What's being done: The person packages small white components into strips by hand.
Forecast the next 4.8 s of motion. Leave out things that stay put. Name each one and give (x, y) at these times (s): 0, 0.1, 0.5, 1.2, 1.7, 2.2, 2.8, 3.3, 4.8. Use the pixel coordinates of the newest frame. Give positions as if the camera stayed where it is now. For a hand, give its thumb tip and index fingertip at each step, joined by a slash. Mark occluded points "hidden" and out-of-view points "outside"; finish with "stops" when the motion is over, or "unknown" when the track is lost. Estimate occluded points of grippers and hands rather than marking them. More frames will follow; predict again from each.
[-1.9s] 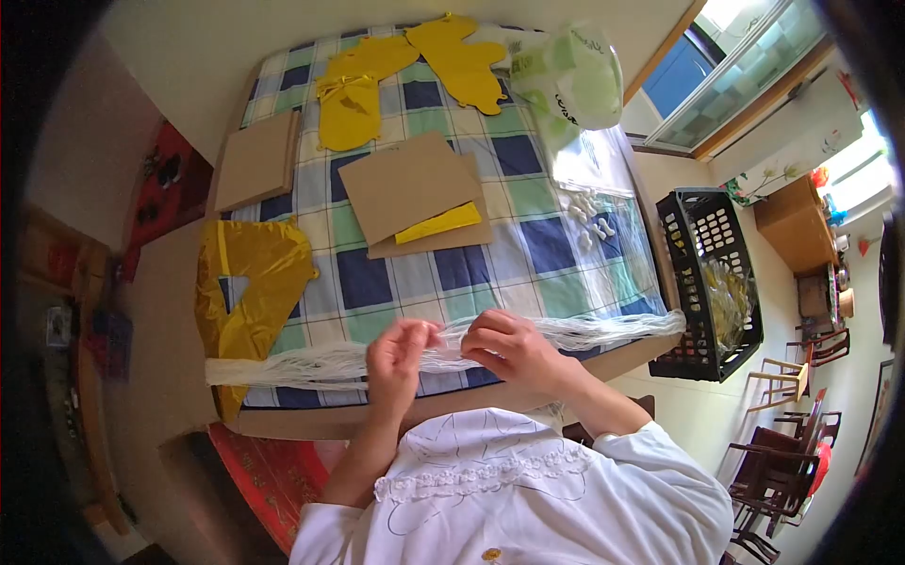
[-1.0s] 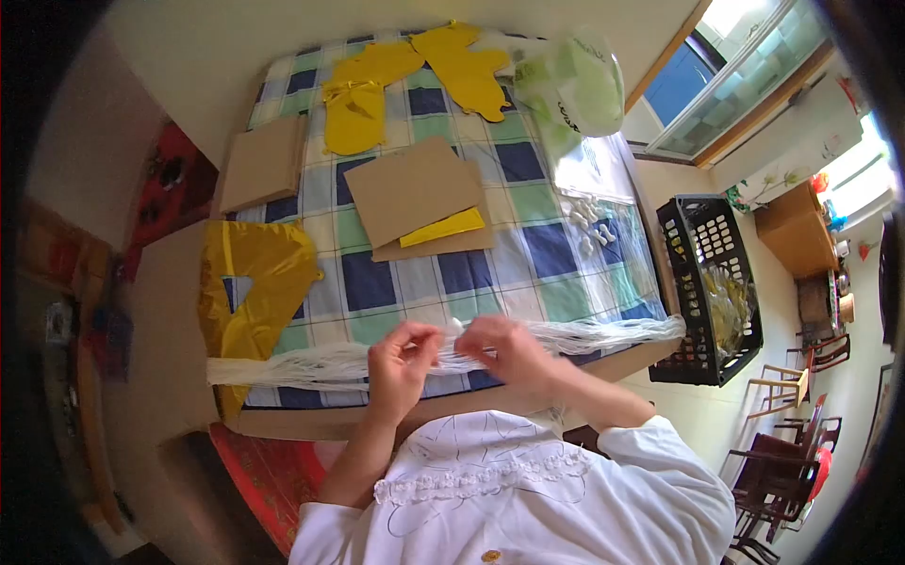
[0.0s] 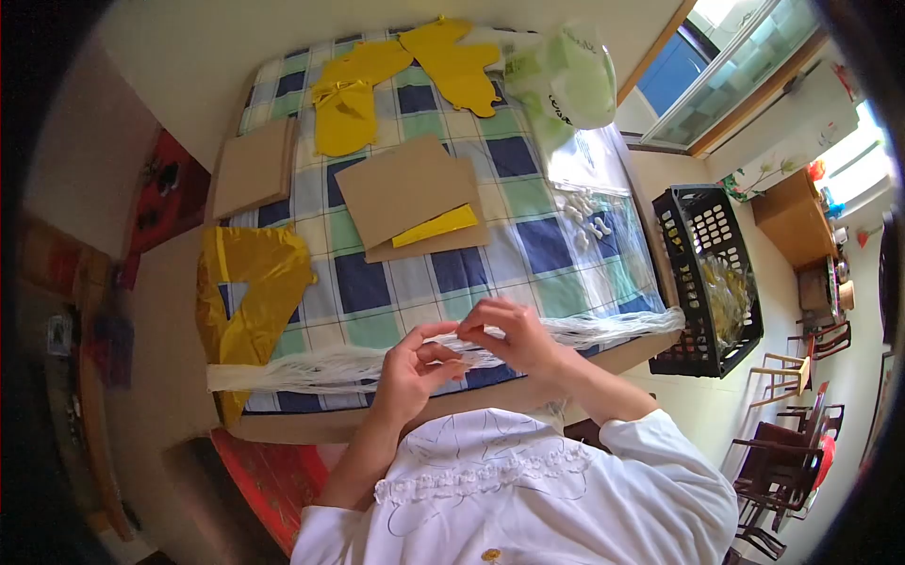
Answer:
white string wound into a small coil: (455, 343) (462, 352) (483, 365) (477, 342) (605, 219) hidden hidden hidden hidden
white string wound into a small coil: hidden hidden hidden hidden hidden hidden (445, 351) (429, 354) (442, 386)
left hand: (461, 367)/(452, 325) (455, 362)/(443, 317) (467, 370)/(468, 365) (466, 348)/(464, 333) (401, 338)/(402, 334) (410, 365)/(406, 362) (467, 360)/(466, 355) (410, 360)/(415, 359) (448, 439)/(454, 435)
right hand: (467, 338)/(464, 334) (466, 354)/(462, 348) (474, 347)/(474, 339) (486, 343)/(478, 336) (608, 211)/(609, 209) (592, 233)/(585, 217) (433, 377)/(422, 338) (452, 368)/(448, 361) (444, 356)/(445, 350)

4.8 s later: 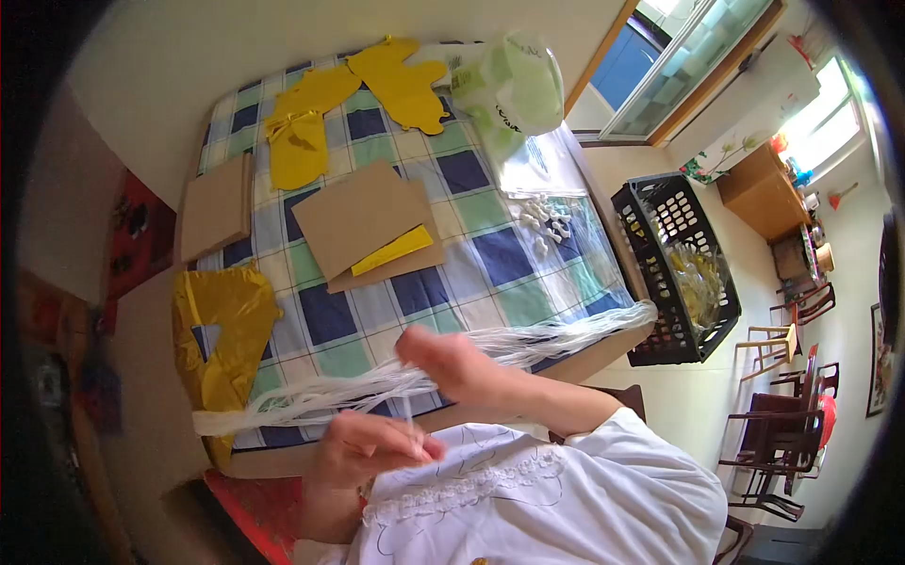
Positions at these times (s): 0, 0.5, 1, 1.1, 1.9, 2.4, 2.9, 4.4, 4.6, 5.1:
white string wound into a small coil: (407, 410) (427, 405) (428, 404) (404, 376) (393, 374) (406, 358) (413, 367) (428, 376) (436, 368) (488, 288)
left hand: (418, 460)/(422, 456) (430, 414)/(433, 408) (431, 417)/(428, 411) (411, 397)/(408, 394) (401, 393)/(401, 388) (404, 383)/(405, 368) (414, 389)/(410, 375) (426, 381)/(432, 379) (433, 381)/(431, 370) (440, 355)/(443, 345)
right hand: (408, 380)/(408, 374) (427, 388)/(420, 379) (429, 384)/(429, 368) (418, 426)/(415, 414) (415, 402)/(405, 395) (424, 378)/(415, 371) (433, 368)/(426, 360) (445, 381)/(430, 372) (448, 375)/(438, 370) (496, 297)/(495, 292)

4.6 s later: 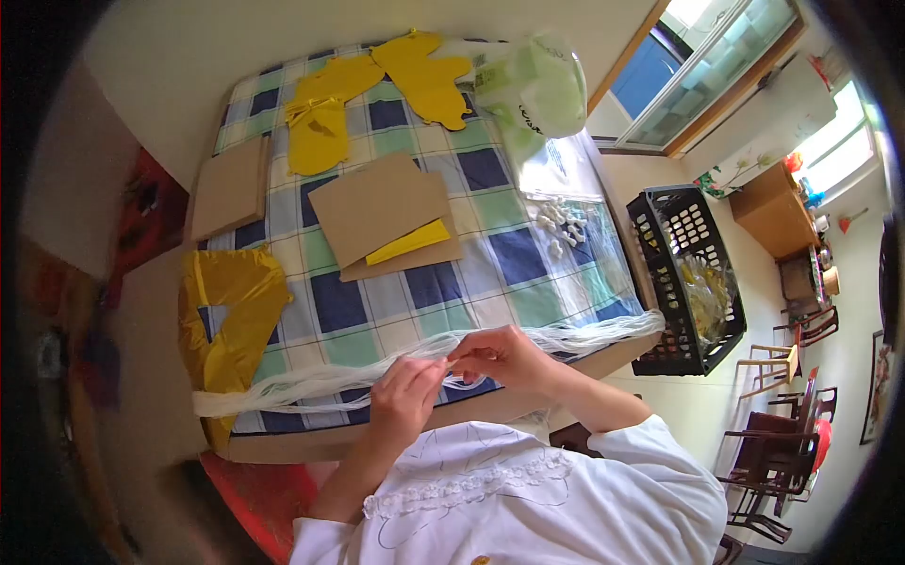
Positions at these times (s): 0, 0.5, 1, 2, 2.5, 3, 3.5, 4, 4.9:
white string wound into a small coil: (447, 363) (502, 286) (564, 237) hidden hidden hidden hidden hidden hidden
white string wound into a small coil: hidden hidden hidden (460, 357) (444, 348) (401, 366) (440, 391) (422, 361) (429, 375)
left hand: (443, 375)/(443, 364) (453, 350)/(455, 341) (440, 373)/(438, 370) (451, 373)/(448, 370) (387, 350)/(394, 346) (391, 352)/(398, 346) (436, 409)/(442, 407) (414, 369)/(421, 366) (430, 378)/(435, 378)
right hand: (459, 371)/(449, 365) (510, 296)/(510, 291) (560, 245)/(561, 235) (479, 365)/(475, 357) (438, 351)/(423, 356) (424, 388)/(418, 381) (450, 386)/(439, 367) (445, 392)/(432, 378) (439, 369)/(434, 359)

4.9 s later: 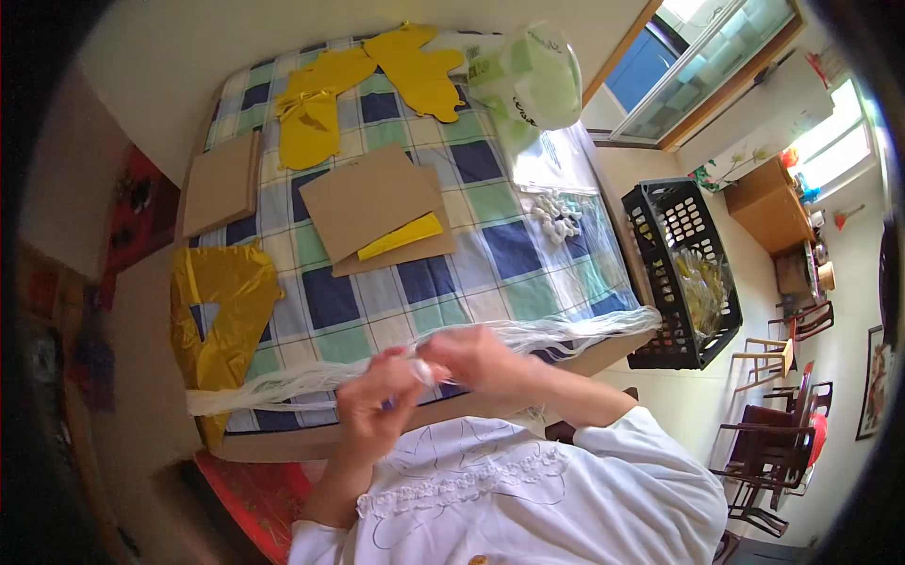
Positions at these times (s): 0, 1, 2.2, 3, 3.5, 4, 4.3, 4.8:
white string wound into a small coil: (423, 371) (407, 354) (414, 366) (433, 361) (422, 345) (412, 334) (440, 351) (476, 338)
left hand: (424, 375)/(429, 375) (410, 361)/(413, 352) (417, 363)/(428, 360) (432, 365)/(428, 356) (415, 350)/(417, 350) (408, 342)/(409, 341) (430, 355)/(433, 352) (456, 362)/(459, 349)
right hand: (432, 365)/(428, 355) (445, 357)/(436, 346) (440, 375)/(432, 365) (441, 347)/(442, 346) (446, 374)/(442, 372) (435, 367)/(434, 359) (437, 341)/(434, 333) (477, 328)/(479, 327)

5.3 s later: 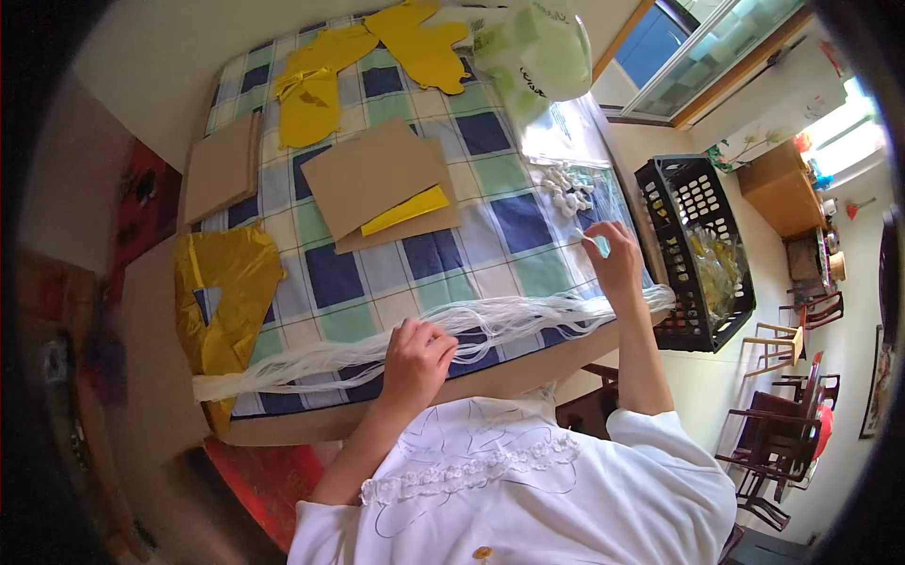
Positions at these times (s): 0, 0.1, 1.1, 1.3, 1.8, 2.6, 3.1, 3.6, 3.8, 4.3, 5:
white string wound into a small coil: hidden hidden hidden (475, 322) (406, 351) (418, 341) (411, 348) (402, 342) (417, 334) (416, 335) (419, 358)
left hand: (453, 350)/(451, 346) (463, 340)/(462, 336) (508, 335)/(507, 332) (435, 318)/(443, 322) (402, 343)/(411, 335) (415, 360)/(423, 345) (422, 391)/(421, 344) (403, 364)/(403, 346) (417, 373)/(418, 356) (428, 382)/(416, 368) (418, 396)/(425, 364)
right hand: (587, 242)/(592, 235) (565, 259)/(569, 253) (474, 348)/(463, 318) (471, 324)/(470, 333) (440, 370)/(425, 363) (454, 354)/(442, 344) (449, 361)/(430, 345) (443, 375)/(431, 354) (442, 391)/(430, 362) (444, 389)/(431, 361) (443, 366)/(430, 356)

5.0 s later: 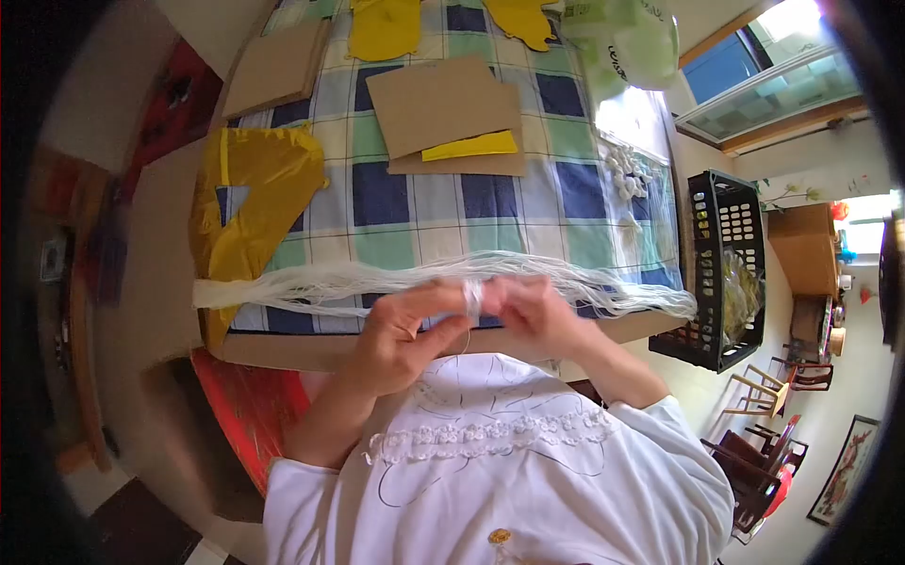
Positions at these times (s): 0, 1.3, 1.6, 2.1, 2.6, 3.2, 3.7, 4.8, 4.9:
white string wound into a small coil: (472, 297) (459, 276) (469, 275) (480, 295) (480, 304) (495, 288) (489, 278) (482, 274) (477, 262)
left hand: (465, 338)/(487, 304) (462, 292)/(469, 288) (459, 278)/(465, 279) (468, 282)/(472, 294) (470, 281)/(483, 300) (433, 250)/(443, 243) (467, 284)/(467, 278) (470, 280)/(469, 275) (463, 266)/(463, 262)
right hand: (490, 312)/(482, 297) (494, 275)/(483, 252) (486, 293)/(476, 268) (500, 302)/(491, 291) (502, 302)/(499, 294) (510, 305)/(509, 296) (509, 279)/(507, 273) (486, 276)/(486, 274) (488, 295)/(487, 290)

